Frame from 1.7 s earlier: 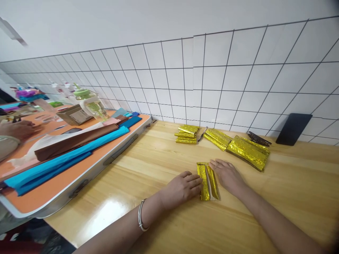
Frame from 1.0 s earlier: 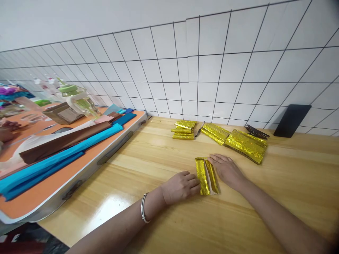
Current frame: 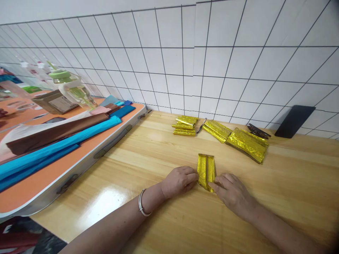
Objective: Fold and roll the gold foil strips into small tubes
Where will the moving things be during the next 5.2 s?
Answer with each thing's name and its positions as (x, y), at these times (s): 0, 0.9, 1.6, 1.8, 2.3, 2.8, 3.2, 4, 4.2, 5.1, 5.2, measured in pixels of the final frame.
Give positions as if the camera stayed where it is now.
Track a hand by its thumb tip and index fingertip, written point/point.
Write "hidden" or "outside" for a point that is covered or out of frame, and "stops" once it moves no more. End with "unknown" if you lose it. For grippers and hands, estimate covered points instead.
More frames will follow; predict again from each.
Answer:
left hand: (195, 181)/(198, 181) (200, 189)/(202, 188) (201, 186)/(200, 186) (200, 187)/(199, 187) (198, 192)/(200, 192) (199, 194)/(199, 193) (199, 187)/(202, 186) stops
right hand: (217, 187)/(209, 184) (218, 192)/(212, 189) (217, 188)/(215, 189) (218, 189)/(215, 189) (216, 193)/(211, 190) (216, 192)/(211, 193) (215, 190)/(212, 191) (216, 189)/(214, 191) stops

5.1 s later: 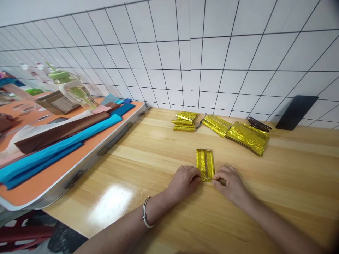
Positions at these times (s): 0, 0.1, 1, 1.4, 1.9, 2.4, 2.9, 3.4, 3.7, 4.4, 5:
left hand: (200, 178)/(201, 179) (200, 178)/(201, 180) (198, 179)/(196, 181) (198, 179)/(202, 177) (203, 185)/(207, 184) (204, 196)/(206, 188) (205, 194)/(206, 190) (205, 194)/(208, 187) (200, 195)/(207, 184) (196, 192)/(204, 182) (191, 192)/(200, 182)
right hand: (215, 180)/(216, 183) (215, 180)/(216, 183) (215, 178)/(217, 183) (216, 178)/(217, 181) (215, 178)/(218, 181) (214, 179)/(219, 180) (221, 177)/(220, 177) (213, 197)/(208, 182) (214, 198)/(209, 182) stops

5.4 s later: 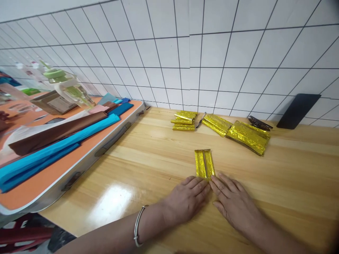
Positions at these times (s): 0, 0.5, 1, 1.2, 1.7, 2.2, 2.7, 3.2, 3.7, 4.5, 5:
folded gold foil strip: (204, 165) (205, 165) (204, 166) (200, 171) (201, 179) (201, 179) (202, 180) (202, 177) (202, 166) stops
left hand: (206, 202)/(213, 188) (200, 196)/(210, 189) (199, 198)/(209, 191) (204, 209)/(217, 200) (215, 228)/(227, 213) (175, 182)/(183, 180) (184, 183)/(189, 180) (185, 181)/(191, 175) (186, 171)/(194, 162) (190, 181)/(192, 156) unknown
right hand: (212, 203)/(210, 183) (223, 196)/(214, 184) (226, 193)/(216, 183) (226, 189)/(218, 179) (223, 185)/(217, 173) (221, 187)/(218, 174) (221, 186)/(217, 173) (220, 183)/(217, 170) (219, 170)/(214, 160) (213, 179)/(212, 160) unknown

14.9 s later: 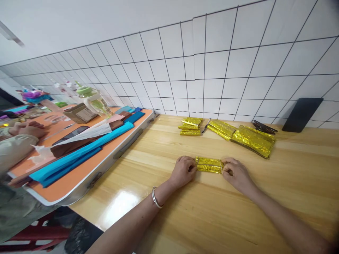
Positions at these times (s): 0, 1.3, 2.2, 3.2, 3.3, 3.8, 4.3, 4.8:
left hand: (195, 167)/(196, 169) (194, 167)/(194, 169) (194, 167)/(196, 168) (196, 175)/(208, 171) (197, 175)/(207, 171) (197, 178)/(206, 172) (195, 178)/(204, 173) (195, 174)/(202, 175)
right hand: (225, 172)/(226, 175) (225, 172)/(226, 174) (224, 171)/(225, 171) (228, 176)/(210, 171) (227, 176)/(210, 171) (236, 180)/(218, 174) (236, 181)/(222, 173) (234, 178)/(223, 173)

